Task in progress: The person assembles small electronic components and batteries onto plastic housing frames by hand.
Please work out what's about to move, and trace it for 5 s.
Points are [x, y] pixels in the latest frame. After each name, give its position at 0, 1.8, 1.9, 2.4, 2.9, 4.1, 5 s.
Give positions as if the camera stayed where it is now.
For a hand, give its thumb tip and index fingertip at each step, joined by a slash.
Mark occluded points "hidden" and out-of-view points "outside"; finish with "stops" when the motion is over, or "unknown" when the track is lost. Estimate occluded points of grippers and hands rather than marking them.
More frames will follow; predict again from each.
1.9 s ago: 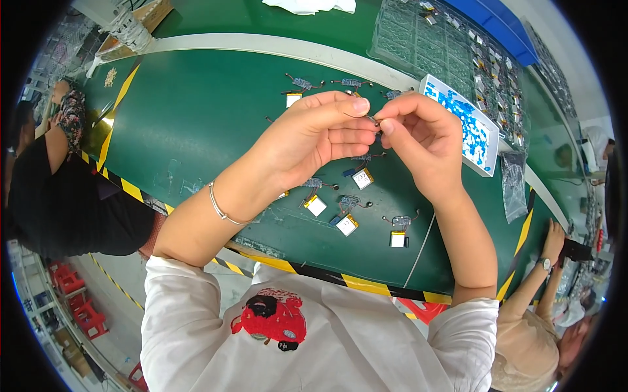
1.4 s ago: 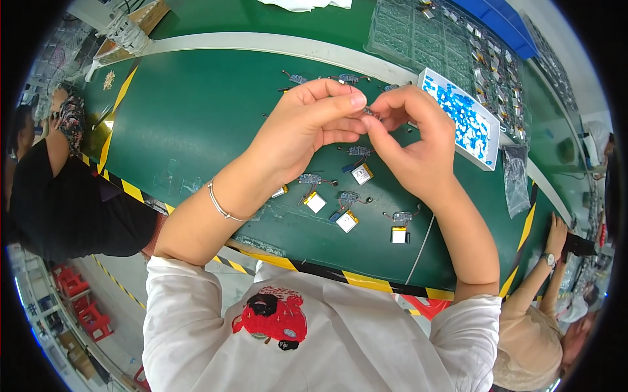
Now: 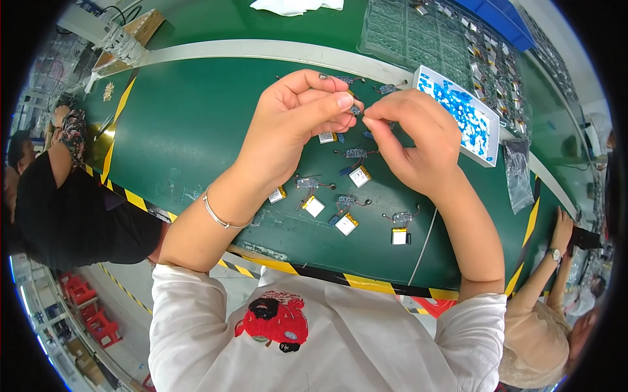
small circuit board with wired battery: [354, 111] [354, 123] [354, 125] [365, 130] [374, 140] [366, 147] [367, 133]
left hand: [342, 95]/[342, 87] [352, 114]/[344, 115] [352, 117]/[343, 117] [363, 136]/[351, 128] [344, 135]/[359, 130] [334, 143]/[346, 145] [335, 132]/[344, 130]
right hand: [373, 118]/[377, 115] [390, 117]/[379, 107] [391, 119]/[382, 108] [379, 134]/[381, 114] [382, 158]/[383, 128] [393, 152]/[398, 138] [398, 131]/[405, 130]

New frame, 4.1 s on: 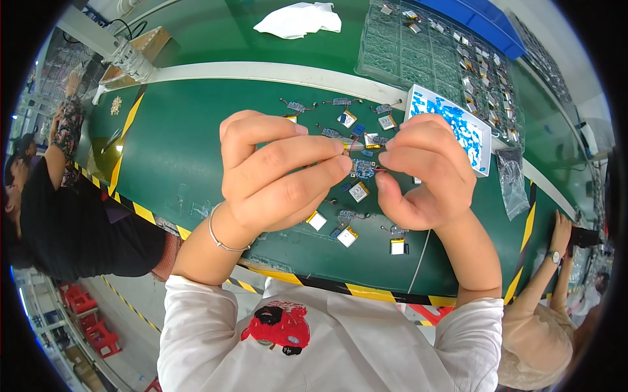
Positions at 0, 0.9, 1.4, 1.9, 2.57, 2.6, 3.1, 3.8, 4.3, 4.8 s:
small circuit board with wired battery: [361, 165] [362, 153] [363, 149] [372, 152] [362, 140] [363, 140] [365, 144] [369, 148] [385, 195] [466, 193]
left hand: [333, 161]/[343, 164] [334, 151]/[341, 150] [332, 146]/[343, 145] [352, 147]/[359, 144] [347, 135]/[348, 137] [348, 136]/[348, 137] [349, 138]/[348, 138] [358, 147]/[356, 142] [385, 192]/[387, 171] [335, 364]/[354, 360]
right hand: [386, 168]/[389, 156] [390, 149]/[395, 148] [393, 153]/[392, 149] [402, 144]/[399, 144] [395, 138]/[395, 137] [394, 138]/[395, 137] [392, 145]/[394, 142] [393, 146]/[397, 138] [394, 190]/[394, 181] [476, 185]/[473, 182]

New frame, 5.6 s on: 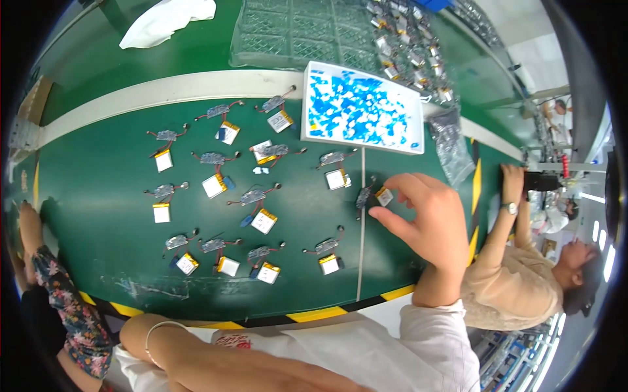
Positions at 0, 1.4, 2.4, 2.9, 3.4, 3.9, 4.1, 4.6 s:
small circuit board with wired battery: [375, 197] [389, 200] stops
small circuit board with wired battery: hidden [315, 3] [307, 64] stops
small circuit board with wired battery: hidden outside [270, 220] [282, 275] [293, 246] [289, 254] [290, 242] [286, 245]
left hand: outside [188, 192]/[237, 202] [255, 189]/[274, 183] [283, 235]/[289, 242] [289, 243]/[292, 240] [283, 246]/[288, 245] [283, 233]/[287, 227] [263, 231]/[267, 230]
right hand: [381, 212]/[394, 188] outside [293, 253]/[276, 230] [311, 222]/[300, 219] [306, 218]/[298, 212] [304, 227]/[288, 214] [313, 213]/[304, 203] [328, 169]/[339, 168]

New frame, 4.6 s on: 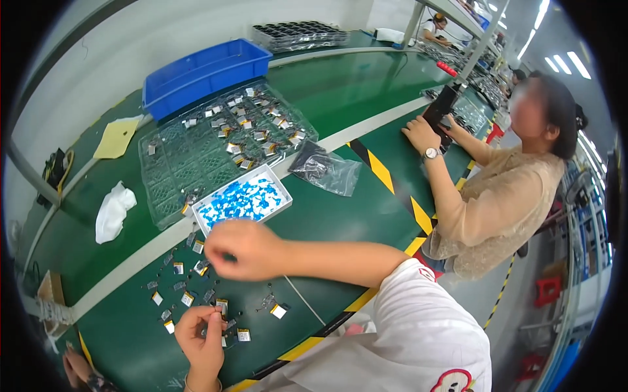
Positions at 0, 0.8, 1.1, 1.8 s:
small circuit board with wired battery: [223, 312] [219, 289] [235, 281] [234, 307]
left hand: [214, 312]/[217, 310] [216, 289]/[221, 269] [172, 279]/[172, 271] [206, 299]/[203, 296]
right hand: [218, 260]/[219, 256] [235, 269]/[225, 268] [233, 265]/[225, 268] [206, 188]/[212, 183]

